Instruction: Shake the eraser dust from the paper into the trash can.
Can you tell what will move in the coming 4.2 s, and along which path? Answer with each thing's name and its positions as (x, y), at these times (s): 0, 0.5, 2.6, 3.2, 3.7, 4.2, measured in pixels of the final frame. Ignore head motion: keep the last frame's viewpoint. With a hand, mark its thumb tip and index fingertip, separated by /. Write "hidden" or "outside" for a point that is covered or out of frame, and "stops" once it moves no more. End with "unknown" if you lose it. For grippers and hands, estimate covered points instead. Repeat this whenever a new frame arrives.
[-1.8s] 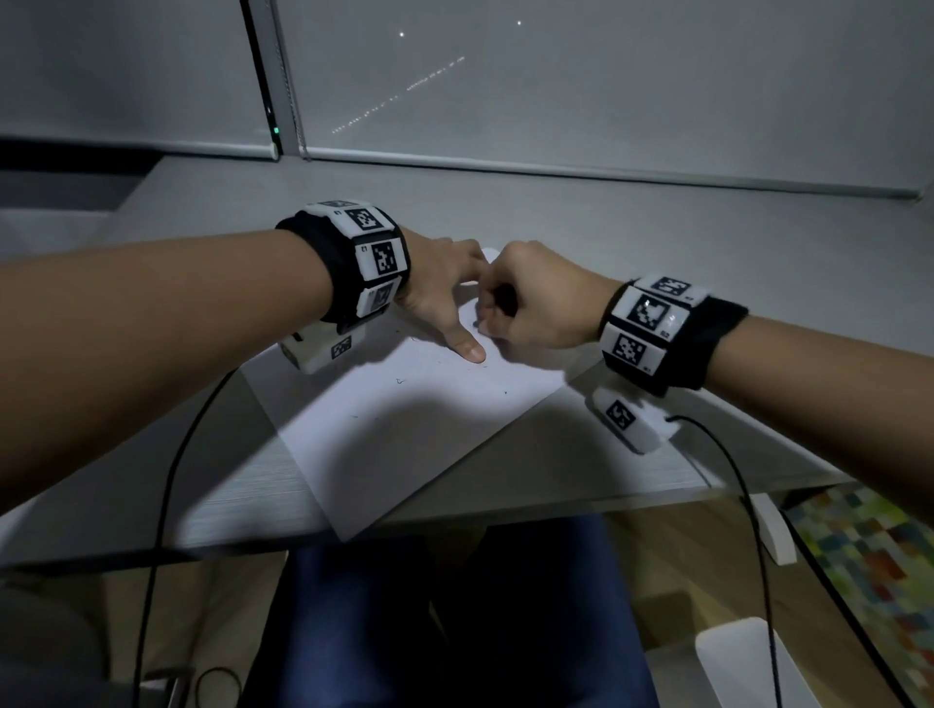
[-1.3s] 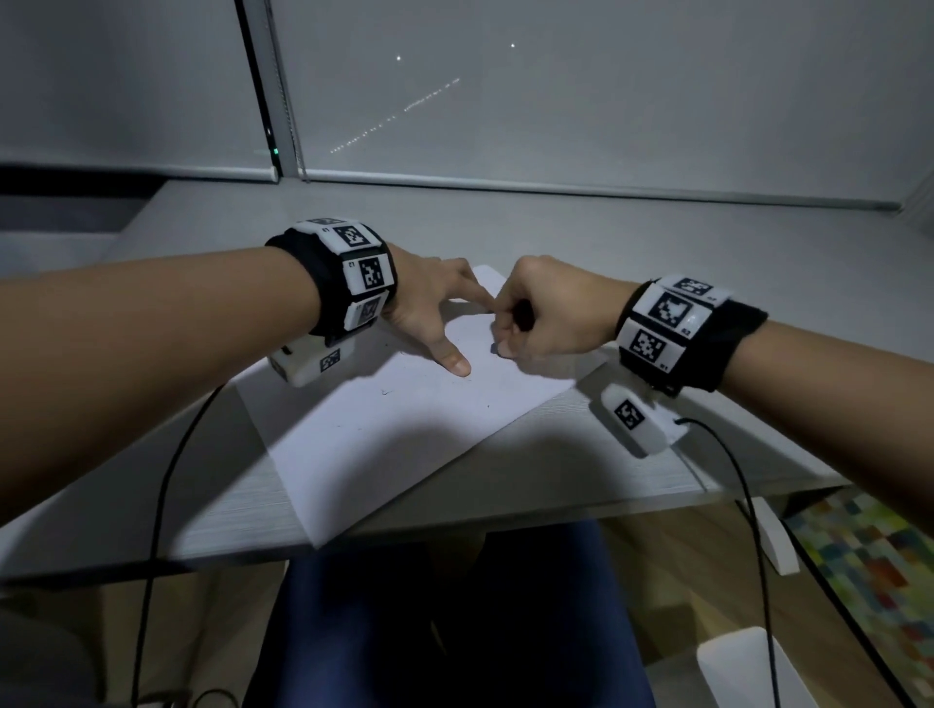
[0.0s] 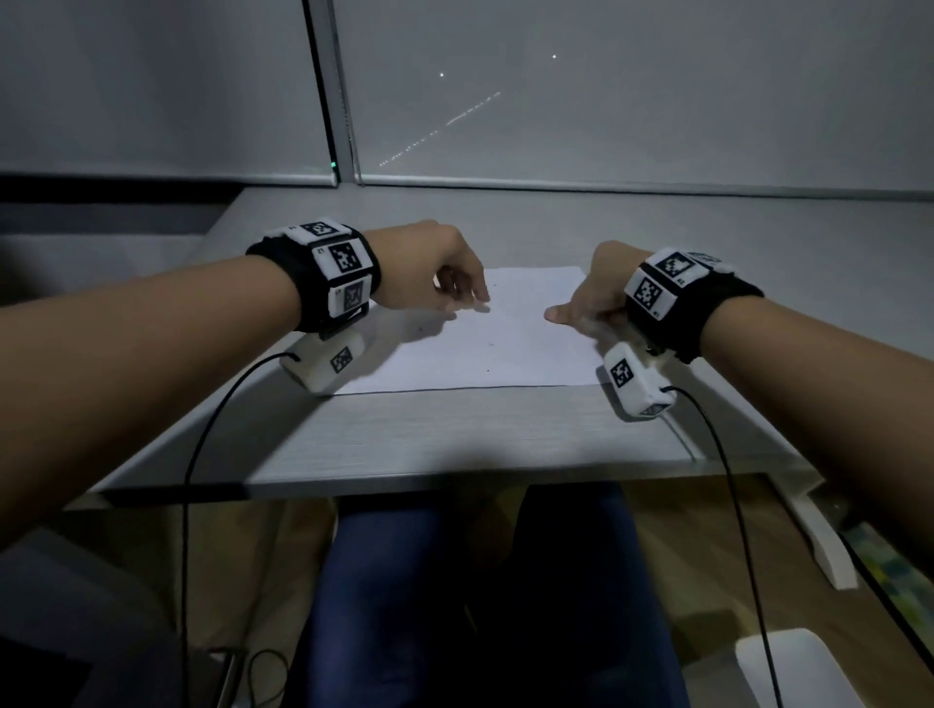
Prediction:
white sheet of paper: (470, 333) (470, 333) (654, 274) outside outside (754, 647)
left hand: (455, 311)/(482, 305) (386, 316)/(341, 304) (506, 258)/(496, 259) outside (813, 596)/(796, 570) (675, 567)/(664, 549)
right hand: (550, 303)/(604, 324) (551, 308)/(607, 321) (801, 296)/(867, 316) outside outside outside

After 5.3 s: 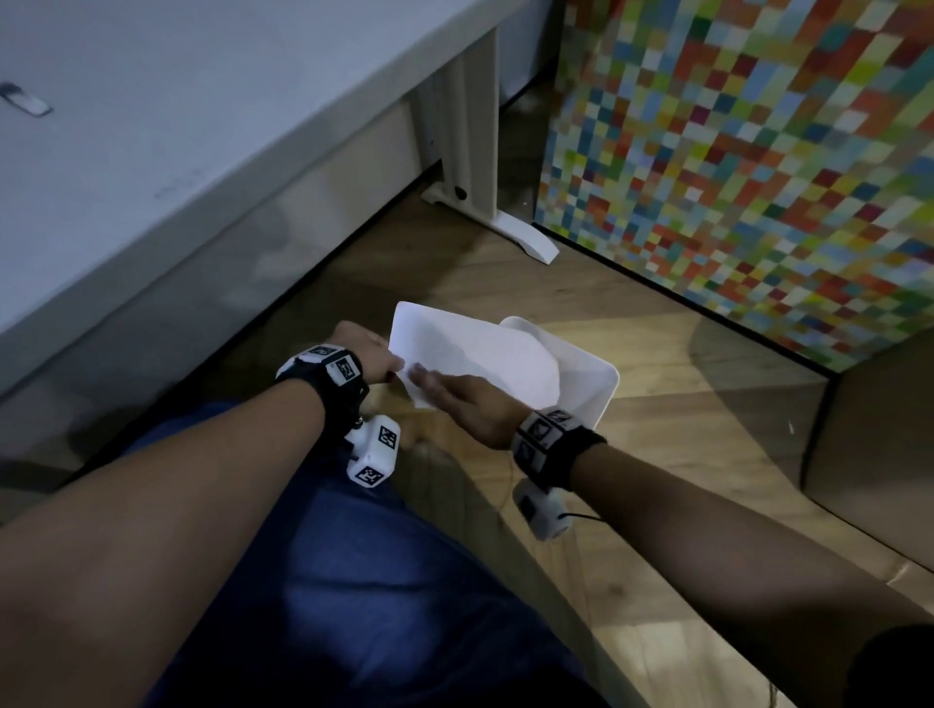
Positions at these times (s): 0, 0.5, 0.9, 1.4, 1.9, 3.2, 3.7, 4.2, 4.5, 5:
white sheet of paper: (479, 359) (469, 358) (466, 358) (460, 359) (458, 360) (449, 364) (452, 373) (454, 361) (465, 376) (515, 321)
left hand: (400, 365)/(391, 358) (397, 366)/(382, 358) (390, 359)/(373, 349) (385, 357)/(371, 349) (397, 362)/(382, 354) (378, 358)/(369, 351) (390, 357)/(379, 348) (371, 346)/(355, 341) (378, 364)/(371, 357) (405, 338)/(398, 334)
right hand: (424, 377)/(418, 374) (422, 380)/(420, 379) (517, 392)/(529, 411) (519, 391)/(534, 420) (454, 369)/(449, 358) (506, 389)/(514, 394) (475, 394)/(471, 384) (529, 374)/(550, 382) (548, 373)/(561, 383) (603, 300)/(631, 318)

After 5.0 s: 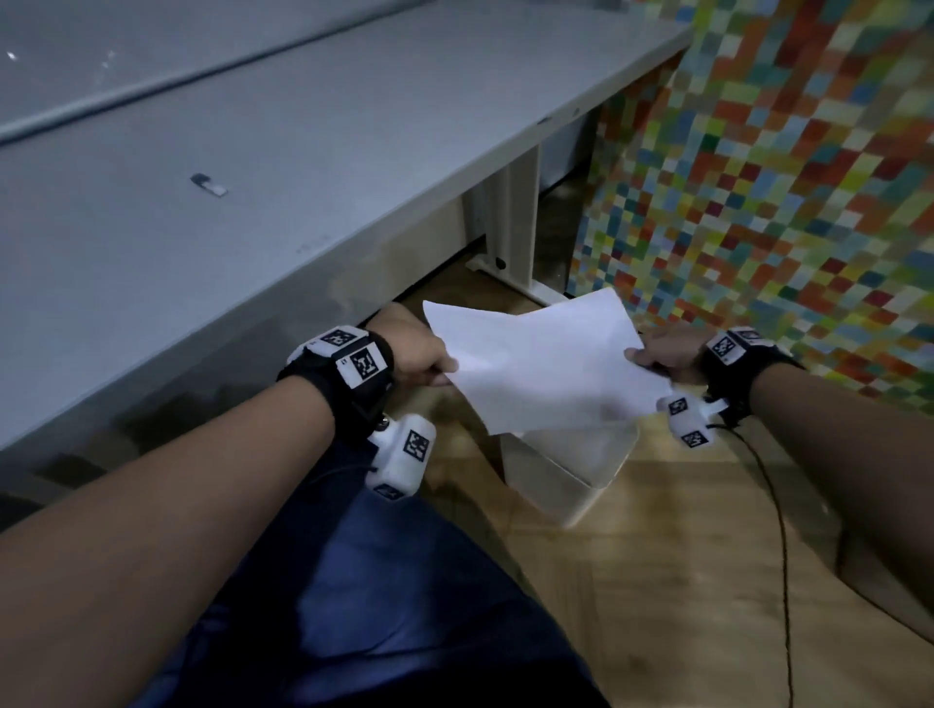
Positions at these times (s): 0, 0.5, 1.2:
white sheet of paper: (543, 366) (387, 130) outside
left hand: (451, 370)/(445, 367) (194, 159)/(154, 138) outside
right hand: (622, 357)/(647, 373) (538, 92)/(562, 115) (104, 236)/(116, 186)

